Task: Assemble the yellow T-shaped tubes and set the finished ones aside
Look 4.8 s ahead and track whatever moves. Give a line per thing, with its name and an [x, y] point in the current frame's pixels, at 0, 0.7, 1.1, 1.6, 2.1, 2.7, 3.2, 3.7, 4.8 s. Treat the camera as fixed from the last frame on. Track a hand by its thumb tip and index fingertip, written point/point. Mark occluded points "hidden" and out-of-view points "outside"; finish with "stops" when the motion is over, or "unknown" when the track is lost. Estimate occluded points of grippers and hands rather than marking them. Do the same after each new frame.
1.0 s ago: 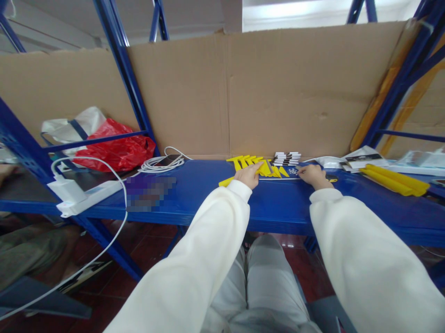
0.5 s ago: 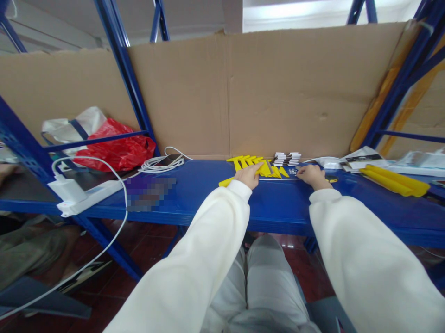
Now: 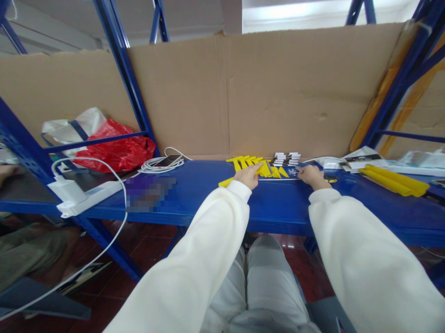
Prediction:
yellow T-shaped tube: [242, 175] [242, 175] [263, 163] [249, 182] stops
left hand: [254, 175]/[263, 162] [254, 174]/[263, 162] [266, 162]/[271, 153] [257, 166]/[254, 160] [262, 171]/[258, 166] [264, 170]/[260, 167] [263, 171]/[260, 167] [263, 171]/[261, 167] [258, 172]/[256, 166]
right hand: [299, 175]/[297, 176] [299, 172]/[296, 173] [295, 168]/[291, 169] [279, 156]/[277, 159] [260, 163]/[261, 165] [260, 168]/[261, 170] [260, 167]/[264, 164] [259, 168]/[262, 163] [294, 168]/[298, 166]

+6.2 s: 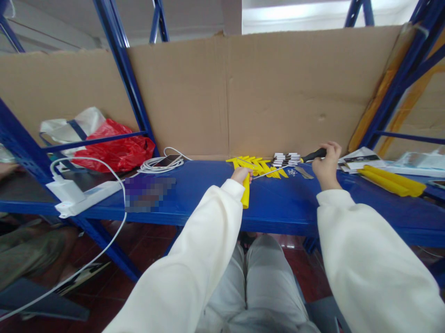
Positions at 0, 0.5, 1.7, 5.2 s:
black and yellow screwdriver: [300, 161] [302, 161] [312, 157] [303, 157]
right hand: [313, 158]/[314, 146] [315, 151]/[328, 147] [335, 145]/[338, 148] [331, 143]/[332, 149]

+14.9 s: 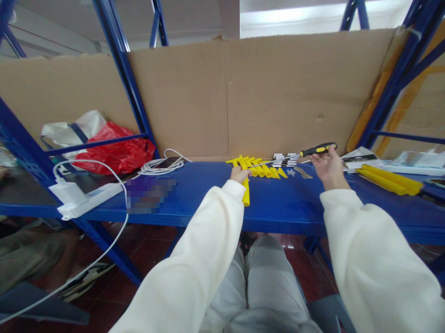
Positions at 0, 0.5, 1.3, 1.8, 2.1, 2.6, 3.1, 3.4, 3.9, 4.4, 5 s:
black and yellow screwdriver: [301, 154] [302, 154] [302, 155] [305, 155] [306, 155] [305, 159] [283, 167] [271, 175] [269, 179] [262, 179] [270, 178]
yellow T-shaped tube: [236, 164] [236, 164] [236, 164] [236, 164] [236, 164] [236, 164] [236, 164] [228, 168] stops
right hand: [332, 143]/[326, 147] [328, 139]/[325, 146] [324, 138]/[325, 147] [329, 142]/[327, 147] [329, 139]/[328, 148] [327, 145]/[326, 149] [294, 157]/[301, 156] [281, 175]/[288, 169] [280, 180]/[286, 174] [273, 184]/[276, 179] [282, 181]/[285, 179]

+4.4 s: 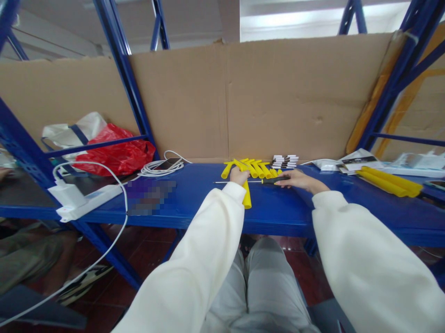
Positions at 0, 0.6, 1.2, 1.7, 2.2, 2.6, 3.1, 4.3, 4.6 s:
yellow T-shaped tube: [246, 186] [247, 186] [247, 185] [250, 185] [250, 185] [250, 185] [251, 185] [260, 176] [260, 176]
left hand: [248, 175]/[249, 172] [248, 175]/[251, 172] [250, 178]/[248, 164] [254, 182]/[257, 170] [257, 183]/[258, 170] [256, 183]/[259, 170] [256, 183]/[258, 170] [260, 179]/[266, 168] [260, 179]/[267, 168]
right hand: [273, 186]/[276, 181] [282, 183]/[285, 181] [279, 178]/[283, 179] [298, 173]/[293, 172] unknown

